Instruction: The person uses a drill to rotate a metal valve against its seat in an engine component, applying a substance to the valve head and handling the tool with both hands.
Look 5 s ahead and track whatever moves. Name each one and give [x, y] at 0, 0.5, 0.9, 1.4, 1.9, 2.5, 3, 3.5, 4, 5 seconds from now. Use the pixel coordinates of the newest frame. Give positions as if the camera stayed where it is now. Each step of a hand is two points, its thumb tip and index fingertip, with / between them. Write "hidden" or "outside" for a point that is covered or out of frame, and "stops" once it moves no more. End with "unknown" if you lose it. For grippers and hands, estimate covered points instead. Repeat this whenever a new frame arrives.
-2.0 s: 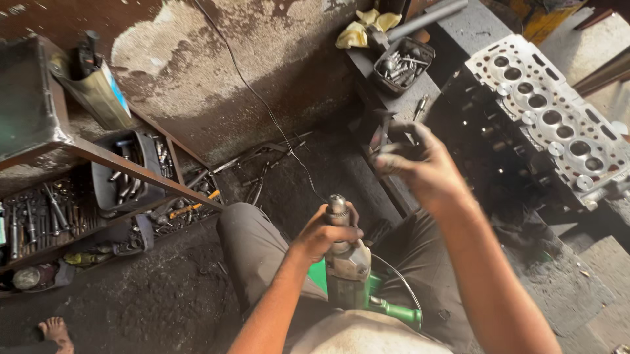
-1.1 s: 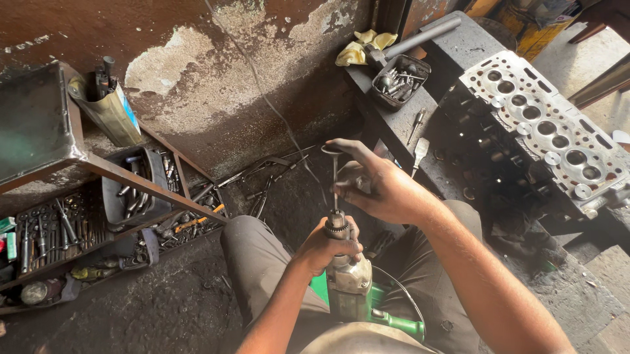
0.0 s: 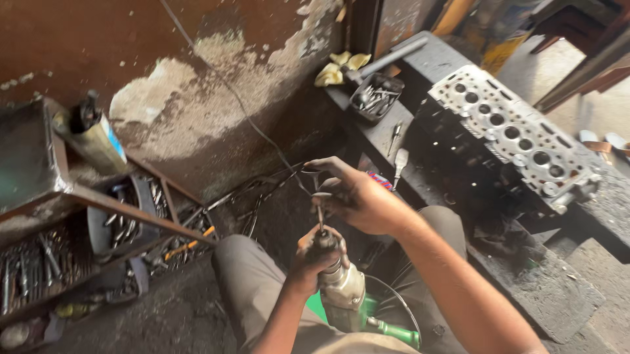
green and silver electric drill: [345, 298] [331, 293] [321, 270] [330, 266] [328, 265] [334, 281] [349, 290] [348, 294] [351, 297] [354, 304]
metal engine valve: [318, 197] [302, 193] [269, 174] [287, 172] [288, 169] [313, 173] [324, 185] [320, 194] [339, 194] [339, 203]
small dark piece of sandpaper: hidden hidden hidden hidden hidden hidden [475, 186] [492, 193] [354, 176] [329, 198]
left hand: [337, 255]/[336, 240] [329, 228]/[322, 233] [301, 203]/[299, 204] [323, 203]/[313, 204] [323, 201]/[315, 202] [327, 223]/[332, 227] [333, 251]/[339, 249] [334, 254]/[335, 251] [346, 256]/[354, 249] [351, 263]/[357, 259]
right hand: [315, 202]/[305, 167] [344, 267]/[335, 200] [363, 299]/[349, 266] [368, 292]/[356, 260] [367, 293]/[356, 259] [381, 325]/[361, 287] [477, 196]/[473, 173] [490, 199]/[496, 186] [354, 169]/[351, 168] [328, 187]/[323, 190]

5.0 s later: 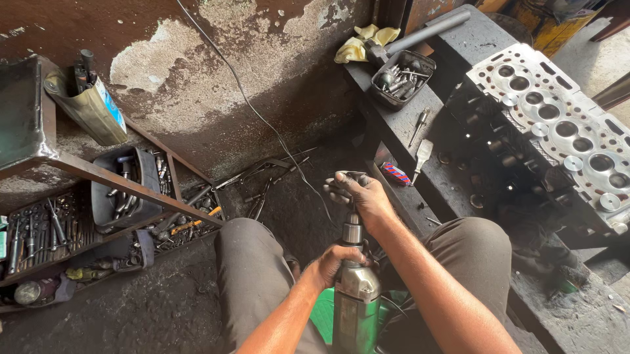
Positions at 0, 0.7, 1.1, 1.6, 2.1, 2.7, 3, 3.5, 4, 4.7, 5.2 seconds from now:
left hand: [358, 257]/[366, 252] [361, 257]/[366, 250] [361, 256]/[364, 238] [360, 255]/[366, 246] stops

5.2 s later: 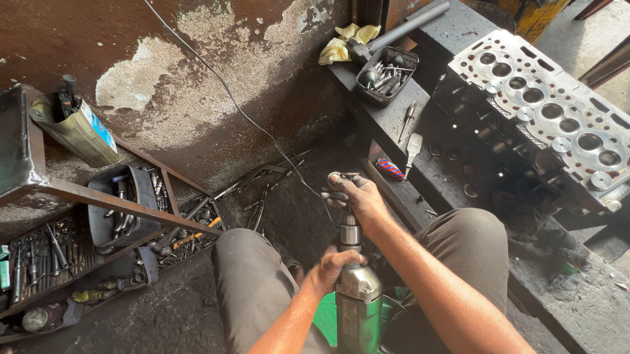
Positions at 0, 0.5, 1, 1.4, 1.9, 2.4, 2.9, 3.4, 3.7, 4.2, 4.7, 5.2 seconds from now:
green and silver electric drill: [359, 300] [360, 301] [360, 300] [358, 292] [352, 272] [353, 271] [354, 271] [355, 272] [354, 273] [356, 273] stops
metal engine valve: [349, 193] [350, 193] [351, 192] [350, 185] [346, 168] [344, 168] [344, 167] [344, 169] stops
small dark piece of sandpaper: [339, 187] [339, 186] [340, 185] [340, 179] [336, 163] [335, 165] [335, 165] [335, 166] [334, 167] [334, 168] [334, 166] [332, 163]
left hand: [358, 257]/[361, 245] [359, 257]/[364, 249] [360, 256]/[365, 249] [360, 247]/[360, 237] [355, 225]/[360, 229] [356, 225]/[361, 226] [356, 225]/[360, 217] [355, 226]/[359, 214] [355, 227]/[358, 214] [356, 228]/[359, 217] [357, 230]/[359, 220] [360, 233]/[360, 221]
right hand: [336, 177]/[334, 180] [336, 177]/[334, 178] [338, 175]/[336, 177] [334, 169]/[333, 171] [331, 153]/[330, 155] [332, 155]/[330, 156] [330, 154]/[330, 157] [331, 155]/[328, 159] [330, 155]/[329, 158] [331, 155]/[329, 158] [329, 158]/[328, 161] [327, 160]/[322, 161]

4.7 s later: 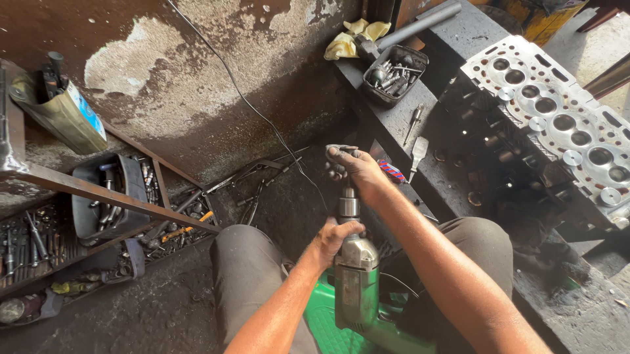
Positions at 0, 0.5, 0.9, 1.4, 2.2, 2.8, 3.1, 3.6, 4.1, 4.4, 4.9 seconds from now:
small dark piece of sandpaper: [338, 159] [338, 155] [346, 151] [351, 152] [354, 153] [343, 159] [342, 160] [342, 162] [342, 161] [343, 161] [343, 154]
right hand: [333, 150]/[332, 154] [332, 152]/[326, 153] [338, 157]/[338, 148] [343, 158]/[345, 153] [342, 158]/[347, 149] [332, 159]/[329, 160] [335, 156]/[333, 155] [335, 153]/[335, 157] [335, 150]/[332, 155] [336, 150]/[334, 157] [338, 151]/[333, 149]

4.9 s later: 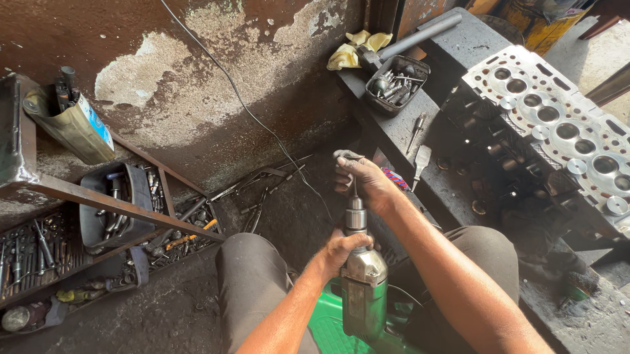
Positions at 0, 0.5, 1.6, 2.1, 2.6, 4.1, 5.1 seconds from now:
small dark piece of sandpaper: [345, 162] [355, 160] [344, 169] [346, 168] [346, 167] [346, 167] [487, 215]
right hand: [341, 160]/[336, 157] [344, 167]/[343, 160] [340, 160]/[334, 165] [342, 157]/[336, 166] [342, 157]/[337, 162] [343, 158]/[340, 162] [478, 216]/[484, 205]

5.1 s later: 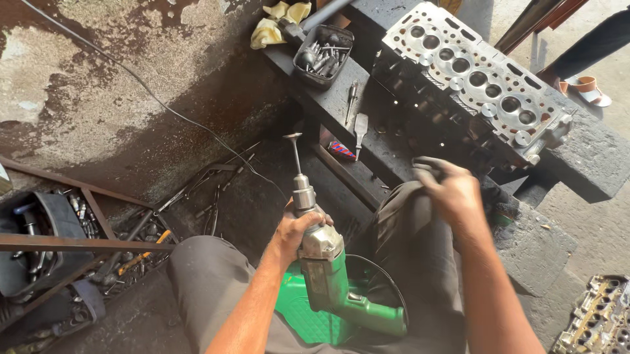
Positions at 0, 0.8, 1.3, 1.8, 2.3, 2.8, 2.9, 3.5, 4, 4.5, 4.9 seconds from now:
metal engine valve: [295, 152] [294, 155] [292, 155] [288, 160] [291, 159] [295, 158] [294, 159] [297, 158] [308, 158] [302, 158] [297, 159]
small dark piece of sandpaper: [425, 171] [462, 158] [318, 141] [295, 160] [285, 154] [289, 158] [288, 157] [303, 146] [300, 145] stops
left hand: [319, 215]/[317, 202] [317, 217]/[315, 198] [319, 222]/[316, 198] [312, 225]/[310, 204] [318, 226]/[323, 222] [321, 222]/[319, 209] [320, 222]/[318, 209] [317, 224]/[315, 209] [328, 225]/[331, 219] [324, 226]/[325, 217] [321, 224]/[322, 216]
right hand: [418, 174]/[421, 163] [453, 159]/[461, 153] [316, 152]/[317, 141] [305, 165]/[292, 153] [293, 149]/[280, 155] [289, 147]/[282, 162] [293, 150]/[283, 161] [312, 133]/[300, 138] [301, 147]/[290, 138] [306, 145]/[296, 135] [300, 150]/[293, 138]

